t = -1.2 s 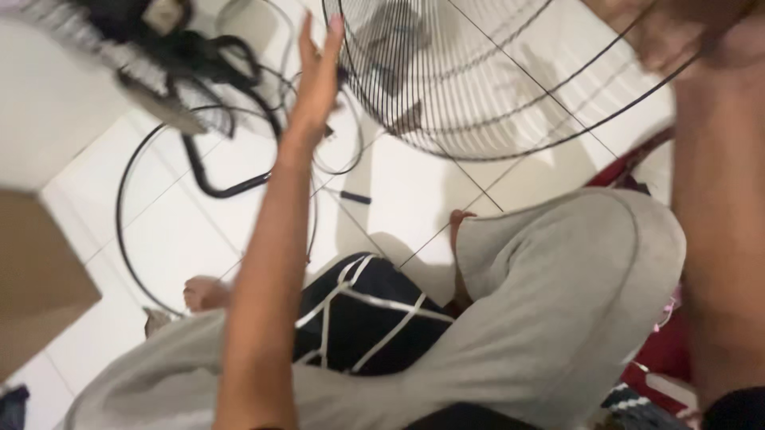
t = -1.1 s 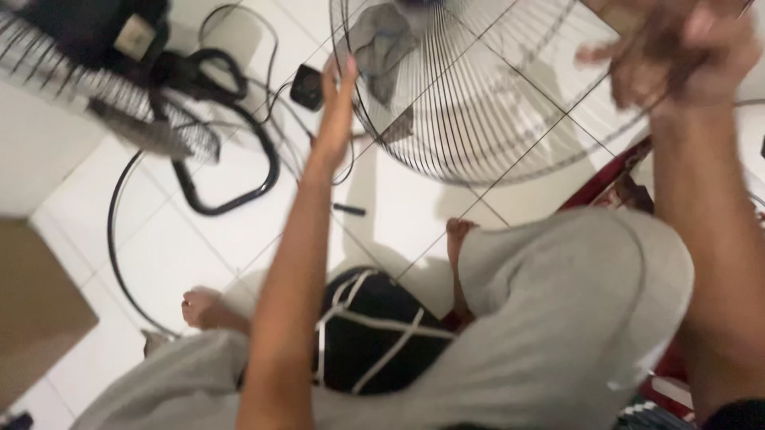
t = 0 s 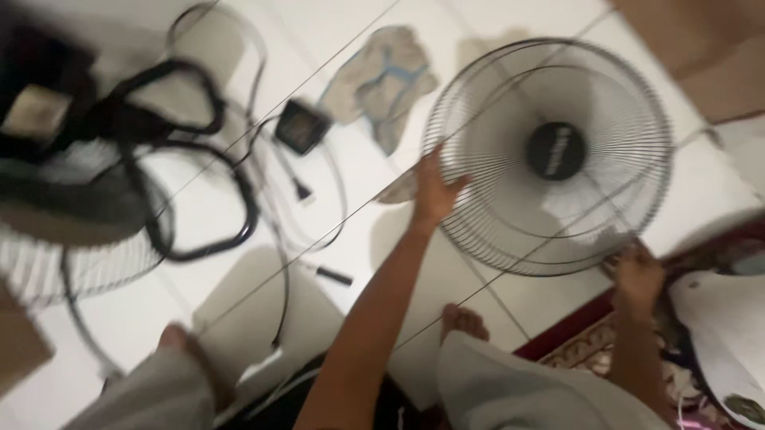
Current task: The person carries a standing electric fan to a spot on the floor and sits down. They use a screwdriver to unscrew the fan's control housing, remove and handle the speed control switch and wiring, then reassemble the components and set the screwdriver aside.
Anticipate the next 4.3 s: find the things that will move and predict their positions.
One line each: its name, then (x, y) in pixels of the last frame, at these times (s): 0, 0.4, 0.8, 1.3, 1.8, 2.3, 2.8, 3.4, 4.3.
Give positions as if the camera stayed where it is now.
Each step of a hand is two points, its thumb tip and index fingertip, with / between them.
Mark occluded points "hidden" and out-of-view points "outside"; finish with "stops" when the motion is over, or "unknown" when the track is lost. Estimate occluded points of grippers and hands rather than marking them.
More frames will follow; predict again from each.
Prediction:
round wire fan grille: (550, 155) (545, 153) (488, 206) stops
thin black fan guard rim ring: (69, 287) (69, 287) (69, 287) (69, 287) outside (8, 422) (53, 393) (64, 370) (103, 362)
left hand: (469, 177)/(440, 143) (405, 220)/(401, 198) (251, 301)/(255, 286) (276, 333)/(278, 324) (272, 330)/(273, 315) (150, 343)/(130, 342) (133, 373)/(136, 371) (107, 339)/(115, 329) (200, 294)/(197, 292)
right hand: (624, 243)/(629, 234) (552, 182)/(571, 150) (352, 252)/(335, 228) (294, 313)/(280, 301) (256, 306)/(250, 301) (259, 279)/(252, 273) (274, 275)/(271, 269) (195, 332)/(172, 304) (216, 252)/(216, 244)

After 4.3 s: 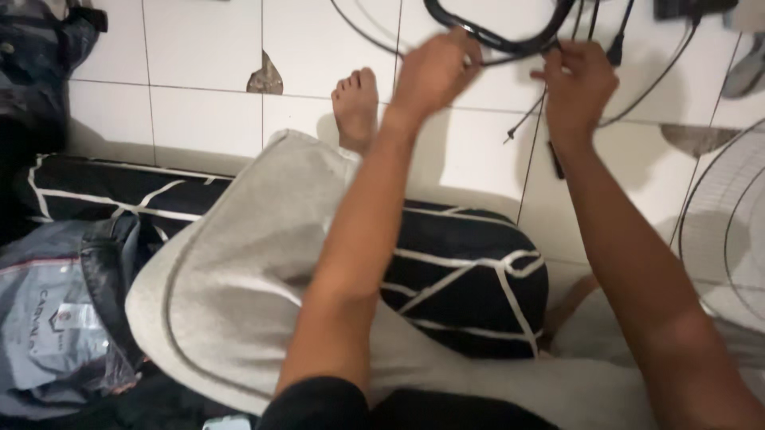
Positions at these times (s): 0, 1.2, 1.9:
thin black fan guard rim ring: (382, 45) (311, 64) (422, 18)
left hand: (479, 64)/(477, 59) (492, 37)/(488, 40) (434, 67)/(450, 47)
right hand: (549, 37)/(554, 29) (525, 30)/(527, 14) (468, 66)/(479, 53)

